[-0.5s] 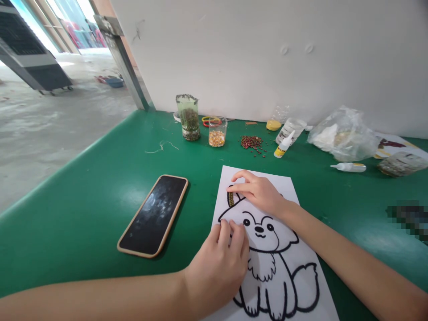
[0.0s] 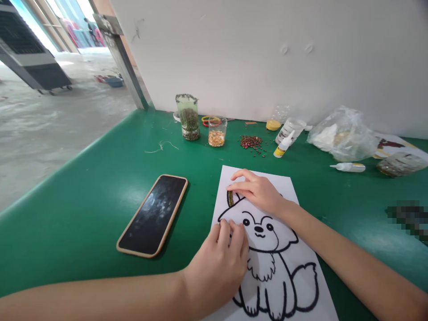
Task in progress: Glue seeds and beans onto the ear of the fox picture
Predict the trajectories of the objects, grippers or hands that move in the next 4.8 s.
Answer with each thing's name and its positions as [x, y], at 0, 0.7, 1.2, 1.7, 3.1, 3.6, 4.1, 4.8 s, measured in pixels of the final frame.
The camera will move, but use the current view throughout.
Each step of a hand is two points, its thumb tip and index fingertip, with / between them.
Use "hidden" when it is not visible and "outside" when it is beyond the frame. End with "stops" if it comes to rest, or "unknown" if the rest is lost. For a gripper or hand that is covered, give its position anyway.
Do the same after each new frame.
right hand: [236, 188]/[227, 190] [238, 188]/[228, 190] [237, 187]/[227, 190] [236, 186]/[228, 188] [237, 186]/[230, 188] [237, 186]/[230, 187] [241, 193]/[231, 191] [258, 163]/[259, 170]

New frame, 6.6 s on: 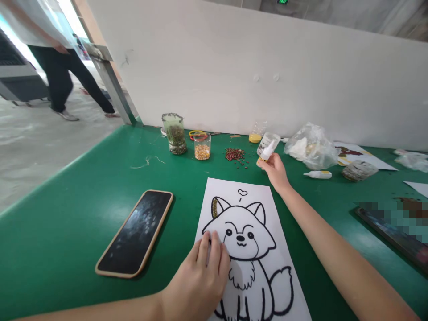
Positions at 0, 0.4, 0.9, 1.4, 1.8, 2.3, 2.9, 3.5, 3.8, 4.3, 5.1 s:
white glue bottle with yellow label: [265, 155] [231, 176] [238, 179] [236, 188] [231, 183] [227, 189] stops
right hand: [258, 161]/[262, 157] [236, 178]/[236, 180] [237, 178]/[237, 180] [236, 178]/[232, 180] [234, 180]/[229, 181] [225, 186]/[225, 187] [223, 188]/[224, 188] stops

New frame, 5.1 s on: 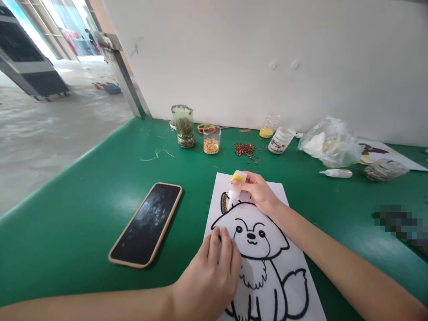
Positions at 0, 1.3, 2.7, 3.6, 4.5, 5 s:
white glue bottle with yellow label: [236, 185] [239, 181] [240, 179] [237, 178] [264, 162] [267, 162]
right hand: [232, 182]/[234, 182] [234, 178]/[238, 178] [237, 175]/[240, 177] [230, 181]/[238, 183] [264, 155]/[267, 162] [266, 164]/[261, 159]

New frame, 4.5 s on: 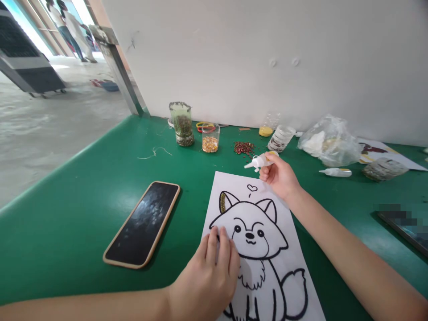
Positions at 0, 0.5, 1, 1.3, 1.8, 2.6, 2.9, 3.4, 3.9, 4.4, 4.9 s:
white glue bottle with yellow label: [263, 160] [267, 161] [279, 157] [278, 157] stops
small handful of red beans: hidden hidden hidden hidden [247, 149] [238, 160] [237, 166] stops
right hand: [263, 153]/[266, 161] [265, 163]/[260, 158] [269, 161]/[277, 154] [270, 160]/[291, 145] [258, 157]/[250, 156] [251, 162]/[235, 159] [253, 161]/[241, 161] [253, 167]/[248, 170] [243, 173]/[244, 174] [236, 183]/[237, 186] [233, 202]/[233, 206]

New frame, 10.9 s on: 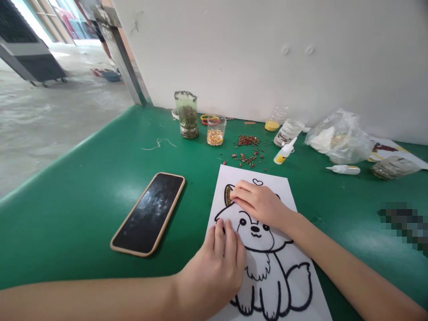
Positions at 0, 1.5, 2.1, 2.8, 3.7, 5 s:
right hand: [235, 198]/[232, 201] [235, 200]/[233, 204] [236, 200]/[233, 204] [266, 167]/[258, 167] [241, 157]/[239, 161] [240, 156]/[238, 160]

